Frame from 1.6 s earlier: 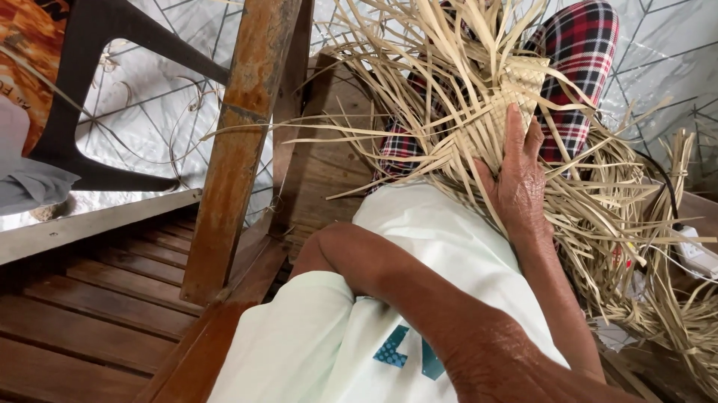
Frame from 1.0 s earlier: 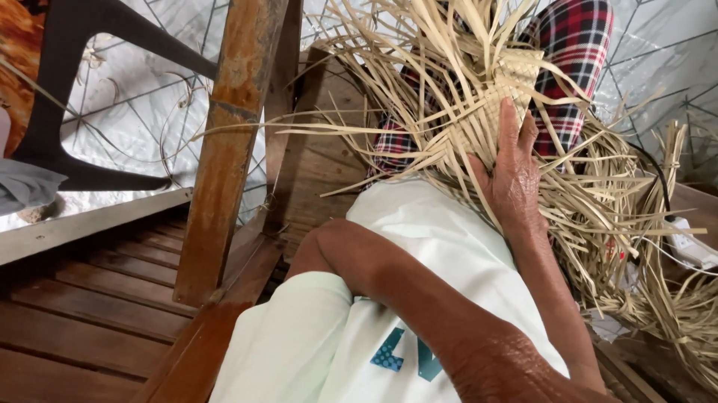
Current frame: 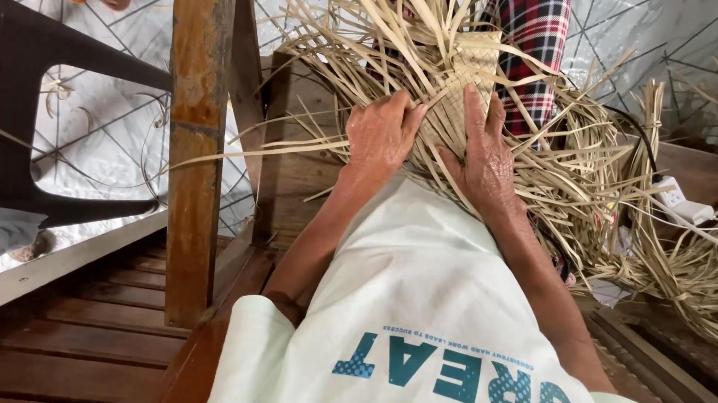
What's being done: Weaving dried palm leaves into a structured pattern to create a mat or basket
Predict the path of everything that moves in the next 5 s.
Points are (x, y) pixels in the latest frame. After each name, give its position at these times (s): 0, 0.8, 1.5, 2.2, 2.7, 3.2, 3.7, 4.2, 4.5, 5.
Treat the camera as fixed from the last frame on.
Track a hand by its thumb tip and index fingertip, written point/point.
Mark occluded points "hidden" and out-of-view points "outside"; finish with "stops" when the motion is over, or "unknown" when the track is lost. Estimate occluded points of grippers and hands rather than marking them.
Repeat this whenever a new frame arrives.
left hand: (425, 109)/(403, 119) (427, 116)/(419, 134) (412, 124)/(413, 139) (414, 130)/(411, 140) (411, 127)/(408, 138) (415, 127)/(418, 124) (412, 131)/(418, 136) (411, 123)/(414, 135) (410, 122)/(411, 136) (416, 121)/(418, 131)
right hand: (438, 146)/(471, 89) (433, 147)/(471, 87) (429, 149)/(464, 88) (448, 162)/(469, 99) (549, 166)/(547, 157) (395, 110)/(410, 114) (437, 172)/(452, 186) (460, 157)/(471, 180) (433, 134)/(446, 130) (432, 124)/(431, 130)

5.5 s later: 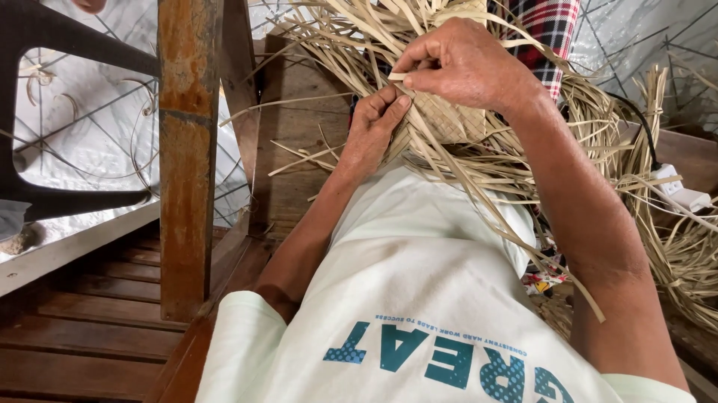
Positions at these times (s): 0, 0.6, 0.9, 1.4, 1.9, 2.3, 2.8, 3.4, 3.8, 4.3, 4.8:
left hand: (407, 100)/(404, 118) (411, 109)/(414, 112) (409, 106)/(408, 113) (409, 104)/(412, 113) (411, 93)/(416, 104) (407, 94)/(412, 103) (405, 100)/(410, 104) (405, 94)/(409, 101) (406, 95)/(409, 100) (410, 99)/(407, 93) (405, 96)/(411, 99)
right hand: (414, 87)/(403, 76) (394, 102)/(372, 80) (409, 78)/(412, 79) (401, 79)/(407, 83) (420, 105)/(428, 100) (430, 101)/(449, 96) (421, 101)/(416, 98) (410, 85)/(400, 75) (407, 100)/(382, 80) (415, 75)/(430, 85) (425, 87)/(434, 94)

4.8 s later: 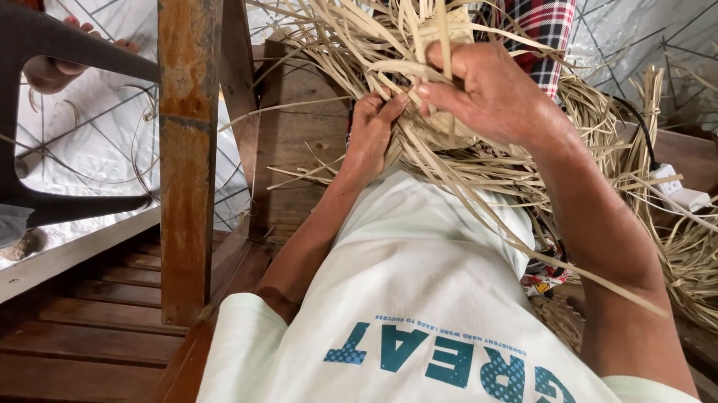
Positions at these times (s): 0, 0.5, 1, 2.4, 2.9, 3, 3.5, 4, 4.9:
left hand: (402, 99)/(409, 101) (408, 96)/(415, 95) (412, 98)/(416, 93) (418, 95)/(412, 86) (419, 97)/(414, 78) (421, 101)/(416, 81) (425, 93)/(414, 81) (411, 76)/(408, 73) (394, 82)/(390, 101)
right hand: (420, 90)/(430, 97) (436, 92)/(445, 81) (430, 93)/(427, 97) (422, 87)/(432, 75) (435, 119)/(437, 96) (444, 118)/(440, 94) (516, 158)/(542, 143) (423, 158)/(459, 90) (445, 154)/(459, 96)

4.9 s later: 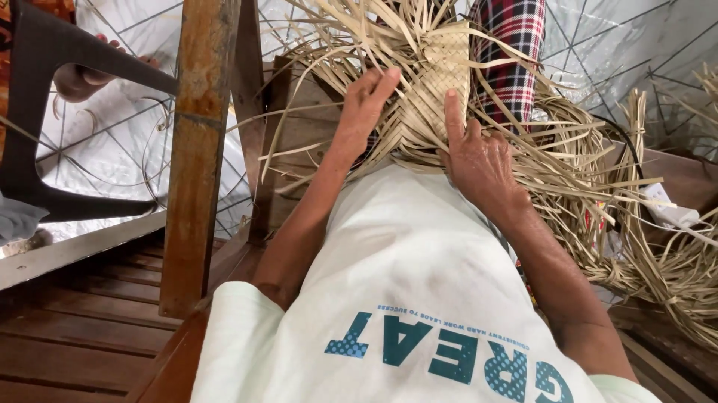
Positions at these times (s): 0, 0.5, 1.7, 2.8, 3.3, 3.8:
left hand: (393, 75)/(389, 95) (424, 84)/(404, 93) (421, 76)/(381, 55) (415, 99)/(420, 84) (402, 71)/(415, 84) (367, 139)/(365, 157)
right hand: (440, 148)/(454, 93) (446, 175)/(460, 119) (424, 78)/(420, 68) (359, 169)/(342, 158) (406, 131)/(406, 77) (407, 123)/(412, 77)

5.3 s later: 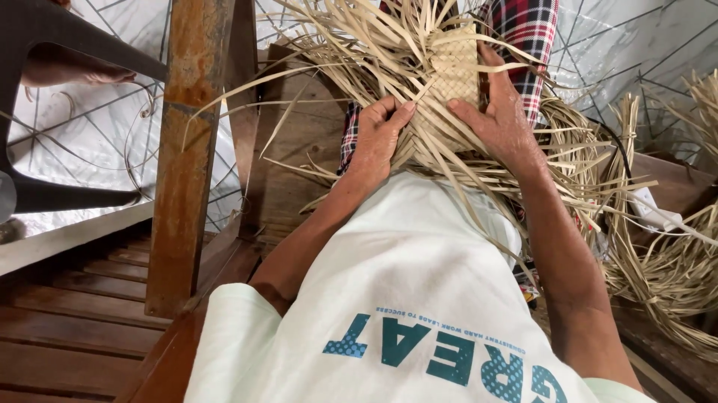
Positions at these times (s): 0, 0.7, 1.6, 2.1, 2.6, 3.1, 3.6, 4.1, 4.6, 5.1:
partly woven palm leaf piece: (444, 87) (458, 85) (453, 101) (450, 101) (456, 107) (456, 103) (452, 95) (452, 95) (456, 88) (458, 89)
left hand: (412, 109)/(413, 116) (428, 113)/(427, 125) (425, 121)/(424, 139) (421, 126)/(417, 145) (425, 127)/(421, 148) (426, 124)/(426, 139) (420, 119)/(422, 132) (420, 113)/(420, 118) (422, 110)/(426, 103) (420, 108)/(422, 117)
right hand: (448, 104)/(480, 44) (481, 94)/(499, 44) (468, 98)/(485, 90) (457, 74)/(487, 99) (462, 51)/(488, 84) (464, 64)/(479, 73) (493, 72)/(497, 87) (432, 91)/(433, 94) (410, 89)/(413, 92) (429, 123)/(436, 132)

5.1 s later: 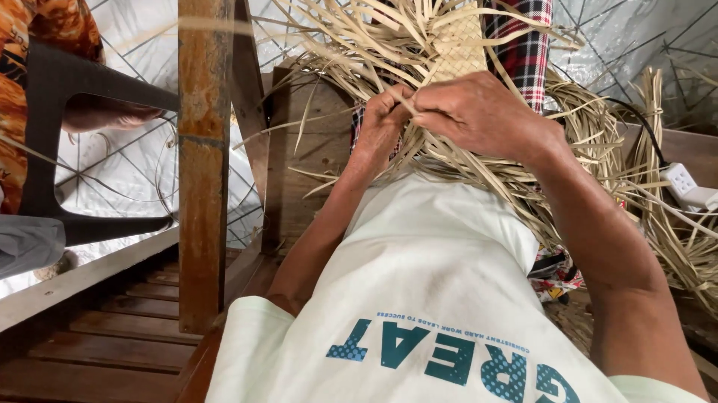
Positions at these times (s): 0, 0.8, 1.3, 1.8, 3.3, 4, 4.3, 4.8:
left hand: (415, 104)/(418, 112) (414, 107)/(419, 116) (415, 106)/(418, 106) (414, 107)/(420, 112) (413, 110)/(413, 114) (404, 104)/(403, 117) (406, 103)/(403, 119) (406, 104)/(412, 110)
right hand: (423, 117)/(431, 125) (439, 107)/(447, 109) (434, 106)/(443, 105) (415, 86)/(416, 91) (407, 82)/(406, 94) (445, 109)/(440, 102) (437, 102)/(442, 100) (432, 108)/(445, 102)

